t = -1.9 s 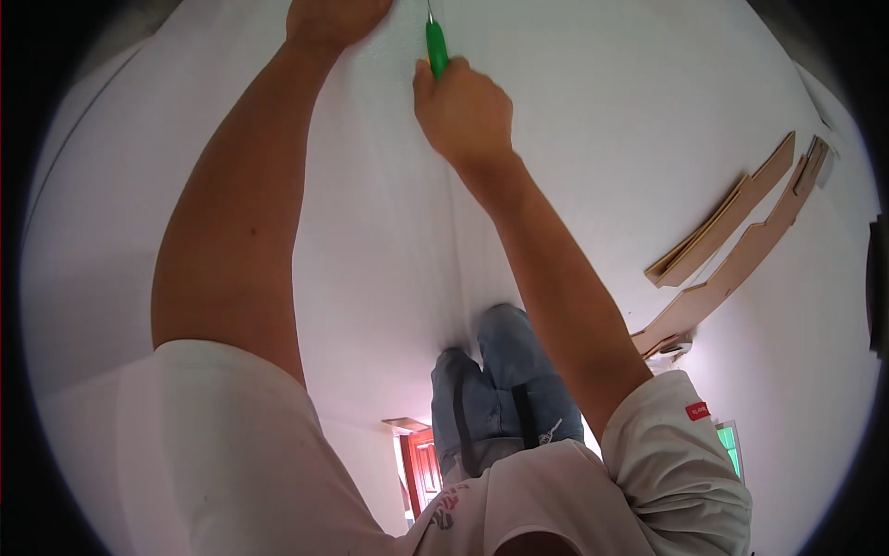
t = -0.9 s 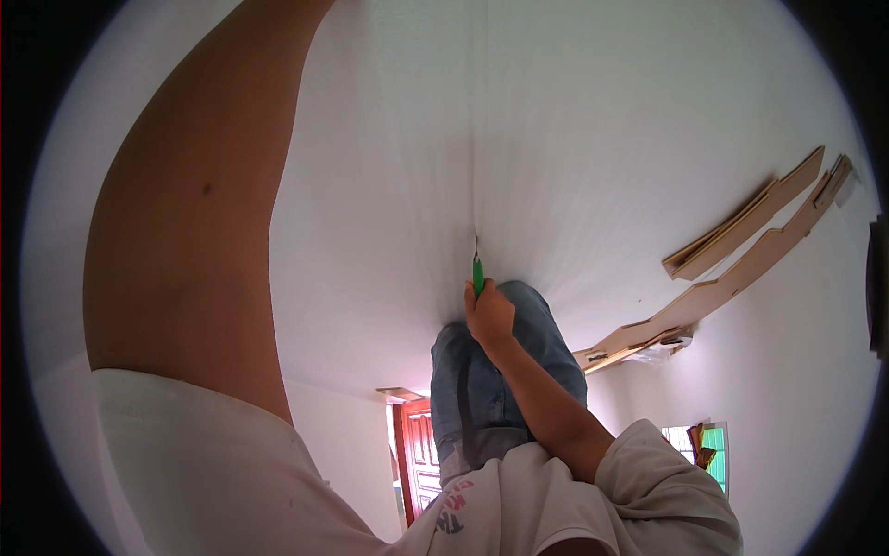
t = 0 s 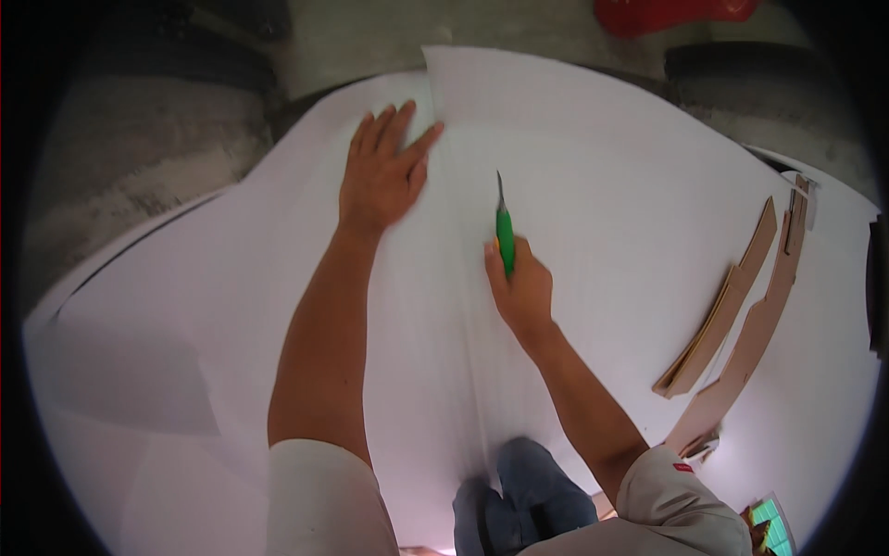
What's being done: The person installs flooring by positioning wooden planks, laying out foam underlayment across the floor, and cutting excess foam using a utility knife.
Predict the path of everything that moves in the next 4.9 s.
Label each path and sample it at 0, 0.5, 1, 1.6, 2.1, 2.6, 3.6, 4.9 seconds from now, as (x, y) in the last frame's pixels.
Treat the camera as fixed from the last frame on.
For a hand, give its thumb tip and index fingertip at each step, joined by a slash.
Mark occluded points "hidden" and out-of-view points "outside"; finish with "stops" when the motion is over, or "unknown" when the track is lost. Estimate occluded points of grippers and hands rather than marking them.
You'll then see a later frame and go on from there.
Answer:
green utility knife: (504, 236) (442, 138) (439, 123) (493, 222) (513, 166) (510, 167) (499, 183) (525, 154)
long foil-backed foam strip: hidden hidden hidden hidden (415, 138) (419, 173) (393, 161) (501, 232)
large white foam underlayment sheet: (611, 264) (611, 264) (611, 264) (611, 264) (611, 264) (611, 264) (611, 264) (682, 232)
wide white foam underlayment sheet: (243, 320) (243, 320) (243, 320) (243, 320) (234, 378) (242, 413) (244, 324) (316, 429)
left hand: (417, 156)/(440, 126) (420, 151)/(422, 114) (412, 147)/(416, 109) (408, 151)/(410, 112) (403, 163)/(405, 146) (387, 165)/(371, 142) (352, 140)/(351, 138) (486, 172)/(488, 172)
right hand: (487, 252)/(498, 248) (428, 154)/(452, 172) (428, 139)/(447, 163) (483, 230)/(501, 237) (522, 177)/(531, 161) (521, 178)/(530, 162) (514, 191)/(522, 174) (521, 170)/(532, 153)

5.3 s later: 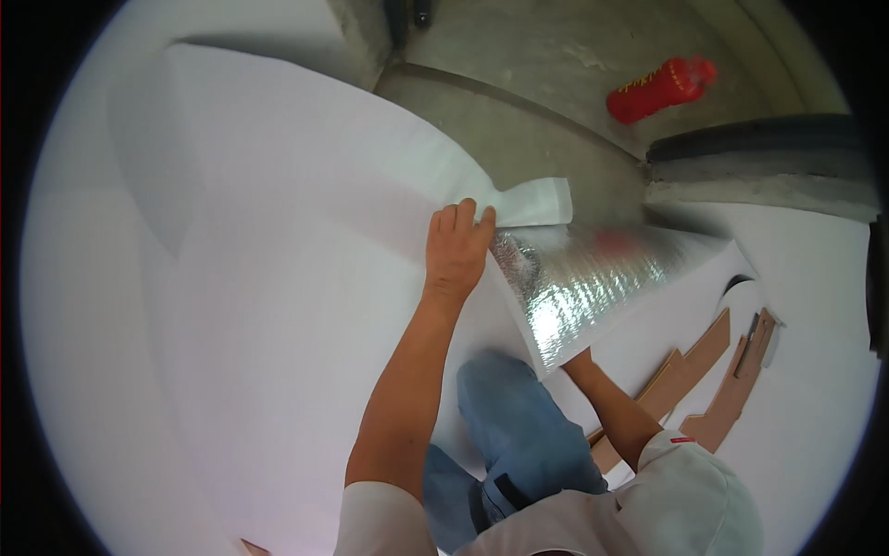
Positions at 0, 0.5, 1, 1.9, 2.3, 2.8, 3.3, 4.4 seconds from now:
long foil-backed foam strip: (514, 222) (469, 303) (461, 288) (432, 401) (407, 440) (365, 468) (387, 478) outside
large white foam underlayment sheet: (632, 327) (619, 368) (619, 368) (619, 368) (619, 359) (596, 338) (607, 352) (468, 525)
wide white foam underlayment sheet: (299, 292) (278, 346) (284, 313) (284, 370) stops
left hand: (476, 231)/(487, 208) (476, 271)/(483, 250) (467, 313)/(469, 298) (394, 476)/(389, 468) (375, 486)/(372, 484) (343, 553)/(339, 555) (405, 548)/(400, 550) outside/(375, 549)
right hand: (541, 337)/(544, 318) (418, 224)/(431, 184) (421, 107)/(435, 106) (556, 510)/(543, 497) (577, 377)/(578, 352) (570, 282)/(566, 247) (510, 339)/(501, 312) outside

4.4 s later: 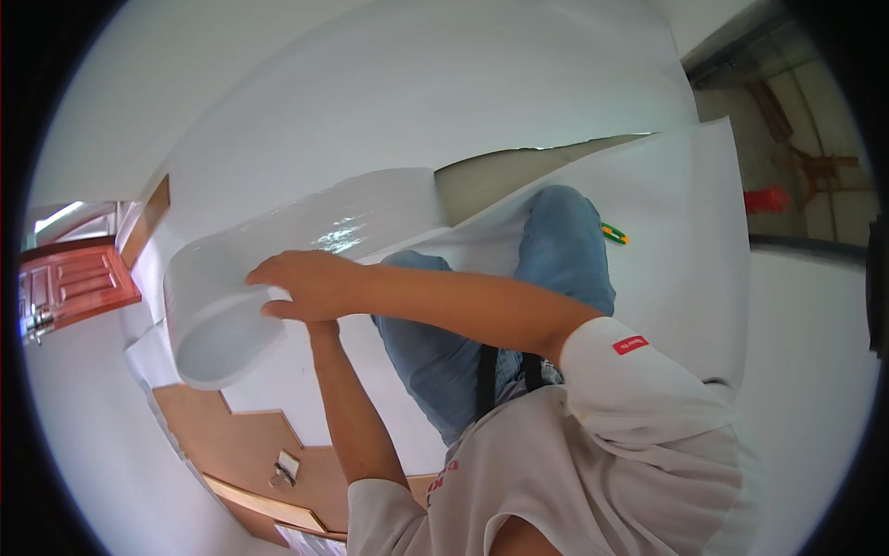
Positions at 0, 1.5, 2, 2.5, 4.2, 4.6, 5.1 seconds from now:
green utility knife: (611, 234) (611, 234) (605, 238) (639, 234) (342, 190) (351, 184) (236, 191)
long foil-backed foam strip: (278, 250) hidden (186, 309) (220, 305) (217, 402) (291, 374) (269, 250)
right hand: (274, 297)/(266, 278) (479, 199)/(475, 187) (609, 258)/(619, 242) (627, 253)/(637, 253) (373, 198)/(378, 184) (382, 190)/(383, 177) (276, 179)/(281, 174)

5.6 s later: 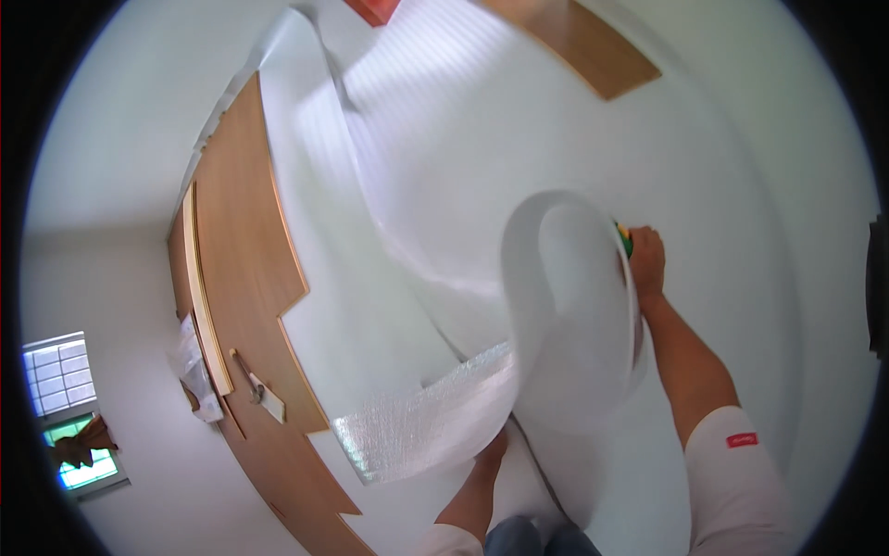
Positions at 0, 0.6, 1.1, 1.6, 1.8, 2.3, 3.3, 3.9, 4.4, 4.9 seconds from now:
green utility knife: (625, 239) (614, 247) (614, 250) (616, 252) (626, 256) (644, 263) (435, 82) (430, 87) (429, 88) (438, 88)
long foil-backed foam strip: (549, 306) (507, 275) (177, 186) (213, 199) (271, 201) (261, 254) (260, 224) (237, 161) (175, 202) (145, 227)
left hand: (498, 421)/(488, 408) (465, 306)/(474, 311) (75, 221)/(75, 219) (300, 220)/(286, 212) (394, 210)/(375, 201) (408, 214)/(383, 211) (414, 226)/(388, 218) (366, 101)/(346, 85) unknown
right hand: (624, 245)/(630, 235) (625, 260)/(630, 247) (627, 262)/(632, 248) (626, 260)/(633, 252) (634, 263)/(640, 255) (647, 266)/(650, 262) (451, 82)/(450, 72) (447, 90)/(446, 78) (448, 90)/(448, 79) (454, 91)/(453, 80)

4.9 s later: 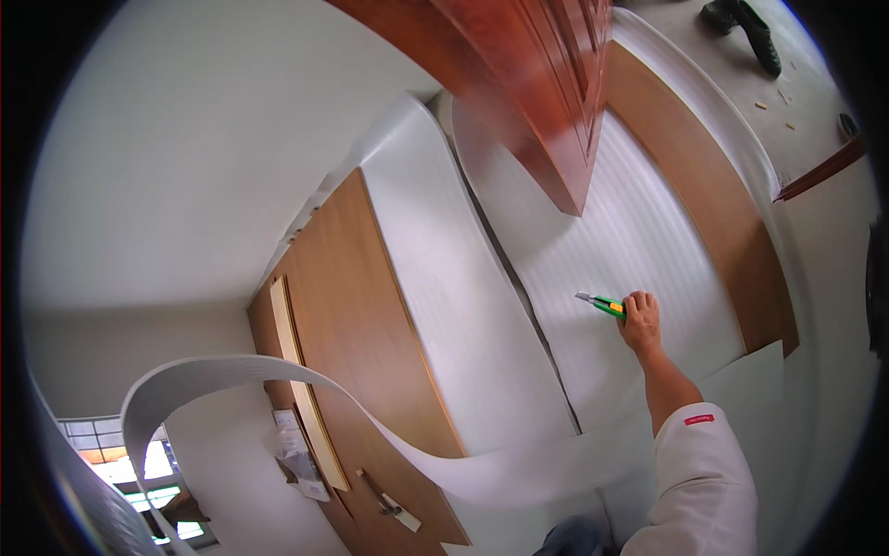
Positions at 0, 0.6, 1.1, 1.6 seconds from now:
green utility knife: (607, 306) (608, 302) (618, 300) (631, 292)
long foil-backed foam strip: (236, 368) (447, 460) (483, 389) (481, 462)
left hand: outside (519, 469)/(515, 488) (528, 441)/(534, 447) outside
right hand: (623, 313)/(626, 304) (620, 307)/(623, 300) (630, 306)/(630, 297) (636, 300)/(638, 287)

